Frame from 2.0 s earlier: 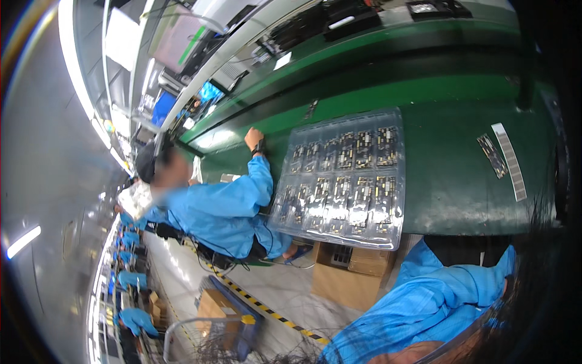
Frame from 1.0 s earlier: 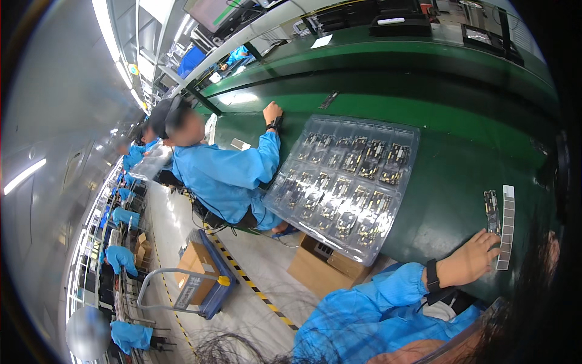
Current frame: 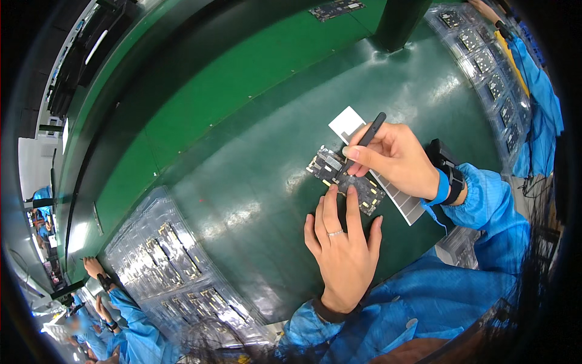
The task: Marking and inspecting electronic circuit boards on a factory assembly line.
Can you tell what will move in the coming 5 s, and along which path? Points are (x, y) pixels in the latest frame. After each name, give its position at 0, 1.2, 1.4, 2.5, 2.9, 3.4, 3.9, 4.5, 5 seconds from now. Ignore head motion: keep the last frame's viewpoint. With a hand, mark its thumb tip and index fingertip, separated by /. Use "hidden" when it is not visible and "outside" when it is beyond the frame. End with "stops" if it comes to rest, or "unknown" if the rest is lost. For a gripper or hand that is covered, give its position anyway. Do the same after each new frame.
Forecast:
black tweezers: (364, 141) (365, 142) (371, 153) (363, 92) (366, 113) (384, 95) (373, 105) stops
black circuit board: (346, 180) (345, 177) (348, 177) (335, 187) (211, 76) (191, 82) stops
black circuit board: (336, 9) (336, 9) (336, 9) (336, 9) (336, 9) (273, 7) (336, 180) (351, 166) (351, 166)
left hand: (375, 220)/(352, 188) (378, 219)/(352, 189) (379, 217)/(353, 188) (317, 173)/(287, 142) (213, 97)/(193, 86) (265, 30)/(252, 29) (347, 203)/(314, 174) (384, 182)/(355, 151) (386, 177)/(354, 152)
right hand: (352, 151)/(346, 149) (352, 157)/(351, 154) (359, 168)/(351, 162) (360, 91)/(351, 86) (356, 120)/(347, 116) (372, 105)/(362, 103) (361, 113)/(357, 113) (360, 118)/(356, 116) (362, 114)/(358, 114)

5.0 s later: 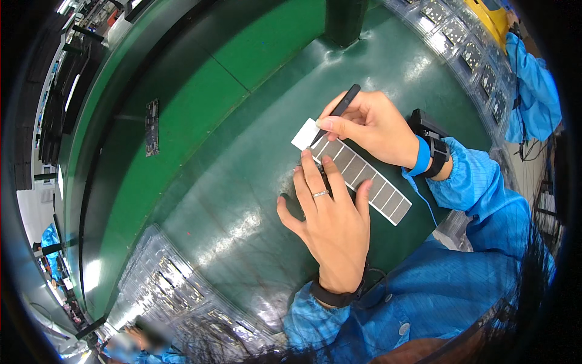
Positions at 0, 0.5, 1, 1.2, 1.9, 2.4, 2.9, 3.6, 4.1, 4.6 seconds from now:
black tweezers: (337, 111) (339, 108) (335, 109) (351, 115) (337, 130) (334, 132) (331, 131) (340, 107) (339, 107) (333, 141)
black circuit board: (324, 180) (324, 180) (316, 202) (324, 201) (336, 194) (334, 195) (333, 197) (304, 193) (304, 193) (337, 193)
left hand: (364, 181)/(325, 163) (365, 181)/(326, 161) (341, 217)/(306, 180) (330, 231)/(307, 196) (363, 210)/(314, 188) (363, 213)/(312, 191) (362, 214)/(315, 193) (362, 186)/(327, 157) (363, 182)/(328, 160) (366, 222)/(312, 199)
right hand: (325, 123)/(323, 123) (325, 121)/(323, 121) (331, 115)/(328, 119) (331, 132)/(327, 132) (319, 146)/(320, 147) (318, 147)/(318, 144) (316, 150)/(319, 148) (328, 118)/(326, 117) (325, 119)/(323, 121) (315, 161)/(316, 160)

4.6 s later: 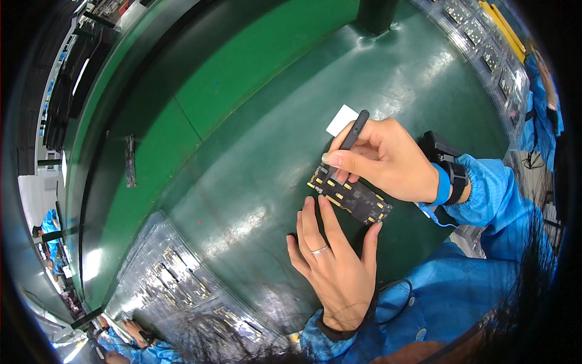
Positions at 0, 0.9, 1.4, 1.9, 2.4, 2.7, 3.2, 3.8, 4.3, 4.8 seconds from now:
black tweezers: (349, 141) (352, 135) (343, 137) (384, 95) (385, 95) (383, 96) (380, 95) (381, 90) (389, 133) (381, 169)
black circuit board: (350, 195) (350, 190) (344, 192) (345, 196) (325, 179) (325, 179) (325, 179) (325, 179) (349, 193) (349, 195)
left hand: (377, 225)/(324, 200) (380, 216)/(330, 194) (377, 216)/(329, 194) (374, 212)/(331, 184) (389, 174)/(366, 136) (390, 172)/(363, 136) (387, 171)/(366, 134) (390, 168)/(365, 132) (352, 220)/(322, 186) (341, 214)/(324, 194)
right hand: (331, 161)/(330, 160) (336, 150)/(332, 147) (331, 153)/(328, 152) (374, 106)/(365, 102) (374, 102)/(368, 103) (372, 103)/(368, 105) (369, 101)/(364, 105) (370, 98)/(366, 102) (376, 144)/(367, 141) (370, 180)/(360, 179)

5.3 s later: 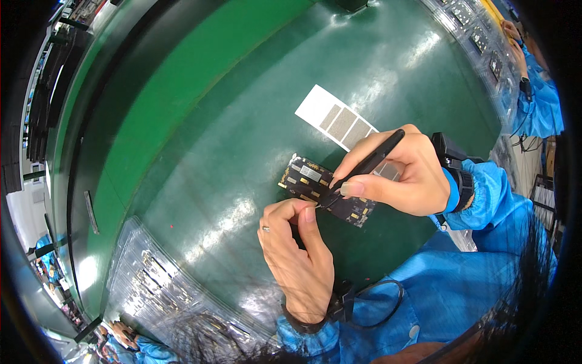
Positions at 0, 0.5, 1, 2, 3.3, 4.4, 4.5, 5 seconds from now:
black tweezers: (364, 167) (363, 164) (360, 151) (360, 148) (358, 157) (415, 71) (423, 68) (398, 79)
black circuit board: (326, 190) (326, 190) (329, 188) (331, 184) (332, 184) (109, 53) (103, 85) (103, 85)
black circuit board: hidden hidden hidden hidden hidden outside outside (201, 132)
left hand: (302, 206)/(301, 207) (305, 206)/(302, 206) (350, 215)/(301, 189) (351, 214)/(308, 190) (353, 210)/(316, 190) (186, 46)/(166, 35) outside (228, 131)/(170, 112)
right hand: (351, 187)/(341, 174) (347, 189)/(343, 179) (342, 168)/(337, 164) (342, 162)/(339, 160) (346, 174)/(338, 164) (406, 82)/(391, 75) (411, 77)/(397, 70) (387, 84)/(372, 80)

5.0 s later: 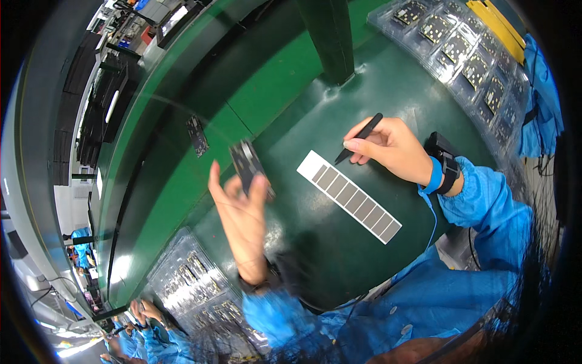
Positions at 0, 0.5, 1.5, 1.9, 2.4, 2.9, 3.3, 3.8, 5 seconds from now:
black tweezers: (360, 137) (345, 139) (322, 160) (315, 168) (315, 169) (316, 168) (317, 168) (318, 166) (313, 175)
black circuit board: (251, 170) (296, 204) (298, 214) (309, 216) (310, 214) (310, 214) (310, 214) (311, 215) hidden
left hand: (264, 174)/(229, 160) (334, 214)/(305, 191) (323, 236)/(298, 207) (341, 226)/(302, 206) stops
right hand: (350, 143)/(346, 141) (335, 147)/(336, 147) (311, 166)/(313, 167) (300, 177)/(306, 178) (301, 178)/(306, 178) (302, 178)/(305, 177) (303, 178)/(309, 179) (304, 175)/(308, 175) (297, 188)/(303, 187)

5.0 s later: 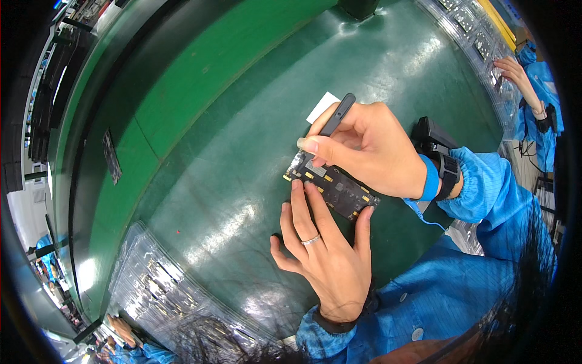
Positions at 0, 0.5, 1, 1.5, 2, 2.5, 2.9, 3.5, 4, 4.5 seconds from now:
black tweezers: (331, 125) (328, 125) (369, 85) (360, 90) (333, 123) (341, 140) (343, 138) (340, 146) (453, 200) hidden
black circuit board: hidden (334, 185) (315, 179) (315, 179) (324, 189) (326, 187) (328, 184) (325, 182) (155, 99) hidden
right hand: (308, 145)/(312, 143) (310, 145)/(312, 143) (355, 92)/(351, 94) (347, 97)/(344, 101) (317, 139)/(315, 139) (323, 157)/(322, 149) (325, 155)/(324, 148) (334, 155)/(325, 147) (447, 207)/(440, 206) (473, 198)/(479, 194)

